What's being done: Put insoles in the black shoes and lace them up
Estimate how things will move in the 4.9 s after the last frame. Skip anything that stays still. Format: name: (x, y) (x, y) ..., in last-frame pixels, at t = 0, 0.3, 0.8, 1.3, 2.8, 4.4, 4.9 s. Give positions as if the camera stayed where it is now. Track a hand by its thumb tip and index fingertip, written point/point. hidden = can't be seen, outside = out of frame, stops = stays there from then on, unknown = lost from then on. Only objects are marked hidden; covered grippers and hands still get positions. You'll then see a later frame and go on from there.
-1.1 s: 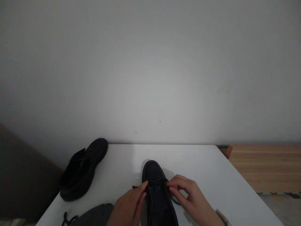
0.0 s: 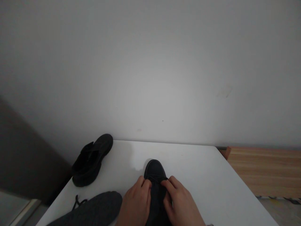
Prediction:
black leather shoe: (157, 193) (156, 194) (156, 196) (155, 199) (155, 199) (154, 198) (154, 201)
black shoelace: (157, 181) (156, 181) (155, 183) (154, 188) (155, 184) (155, 191) (155, 190)
left hand: (144, 189)/(152, 190) (143, 188)/(151, 189) (145, 186)/(153, 185) (98, 191)/(101, 186) (139, 190)/(142, 193) outside unknown
right hand: (169, 196)/(158, 186) (167, 191)/(159, 190) (163, 190)/(157, 193) (206, 187)/(202, 186) (171, 200)/(173, 200) unknown

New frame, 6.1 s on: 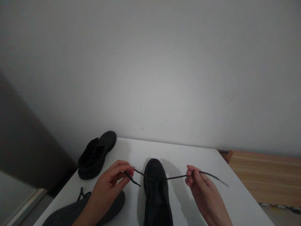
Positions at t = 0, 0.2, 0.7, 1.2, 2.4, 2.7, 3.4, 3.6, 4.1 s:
left hand: (131, 175)/(135, 172) (123, 164)/(126, 161) (111, 157)/(111, 157) (136, 177)/(139, 177) (144, 186)/(148, 189) (144, 185)/(149, 187) (147, 187)/(148, 192) (145, 188)/(148, 191) (152, 200)/(152, 185)
right hand: (195, 170)/(188, 167) (202, 168)/(196, 162) (205, 170)/(203, 173) (185, 183)/(186, 186) (172, 188)/(174, 193) (172, 191)/(174, 196) (171, 190)/(172, 195) (169, 189)/(170, 195) (166, 198)/(164, 191)

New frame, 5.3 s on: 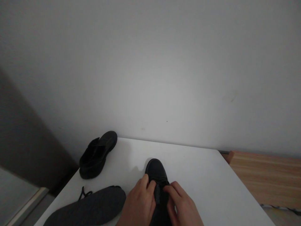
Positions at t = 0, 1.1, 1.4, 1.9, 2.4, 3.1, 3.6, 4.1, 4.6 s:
black shoelace: (159, 183) (158, 186) (158, 186) (158, 186) (159, 187) (158, 186) (166, 199) (162, 185) (157, 187)
left hand: (147, 194)/(156, 188) (147, 190)/(149, 190) (149, 199)/(149, 198) (150, 204)/(150, 216) (158, 216)/outside (150, 198)/(151, 213) (164, 195)/(165, 206) (153, 210)/(158, 193) (133, 176)/(136, 170)
right hand: (172, 201)/(160, 192) (176, 192)/(174, 194) (170, 206)/(166, 195) (171, 199)/(169, 202) (173, 205)/(173, 208) unknown

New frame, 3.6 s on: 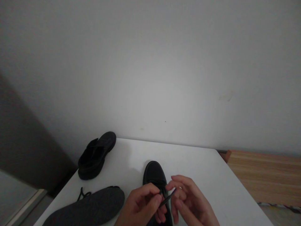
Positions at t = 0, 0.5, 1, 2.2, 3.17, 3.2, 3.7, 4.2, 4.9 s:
black shoelace: (165, 199) (161, 185) (156, 187) (157, 187) (157, 188) (157, 188) (157, 187) (157, 188) (161, 191)
left hand: (163, 195)/(164, 206) (152, 210)/(156, 193) (132, 176)/(135, 171) (142, 195)/(145, 200) (142, 197)/(150, 199) (143, 197)/(150, 199) (153, 206)/(150, 202) (143, 205)/(156, 194) (153, 193)/(160, 195)

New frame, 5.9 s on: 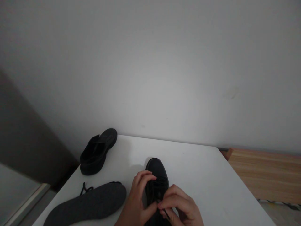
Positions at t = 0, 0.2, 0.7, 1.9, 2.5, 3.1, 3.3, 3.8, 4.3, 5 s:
black shoelace: (159, 193) (160, 189) (159, 192) (159, 190) (156, 183) (158, 190) (158, 190) (161, 185) (163, 185) (167, 189)
left hand: (153, 202)/(157, 181) (154, 197)/(160, 196) (156, 192)/(164, 190) (158, 192)/(164, 191) (152, 198)/(163, 195) (142, 193)/(142, 192) (144, 191)/(143, 191) (161, 185)/(161, 180) (160, 190)/(162, 189) (163, 193)/(165, 193)
right hand: (162, 207)/(156, 209) (165, 204)/(160, 201) (158, 208)/(156, 208) (161, 201)/(158, 200) (163, 189)/(156, 182) (173, 193)/(172, 198) (173, 191)/(173, 195) (161, 192)/(158, 195) (164, 187)/(163, 191) (174, 198)/(168, 191)

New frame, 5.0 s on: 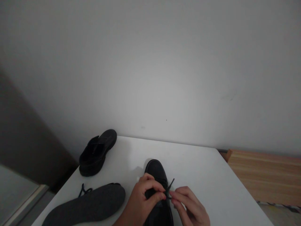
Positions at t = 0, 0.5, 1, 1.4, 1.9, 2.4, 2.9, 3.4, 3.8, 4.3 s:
black shoelace: (166, 190) (160, 186) (162, 190) (161, 190) (160, 186) (159, 186) (158, 190) (156, 192) (157, 192) (161, 190)
left hand: (162, 194)/(164, 194) (166, 196)/(168, 204) (161, 196)/(165, 194) (159, 199)/(162, 199) (156, 193)/(161, 200) (159, 197)/(163, 197) (155, 194)/(158, 197) (149, 198)/(152, 205) (154, 218)/(143, 178) (151, 214)/(149, 172)
right hand: (173, 199)/(168, 192) (162, 200)/(156, 193) (168, 201)/(165, 202) (170, 197)/(163, 197) (165, 195)/(163, 200) (162, 188)/(157, 192) (165, 191)/(160, 195) (164, 191)/(159, 193) (163, 212)/(167, 178) (166, 216)/(173, 174)

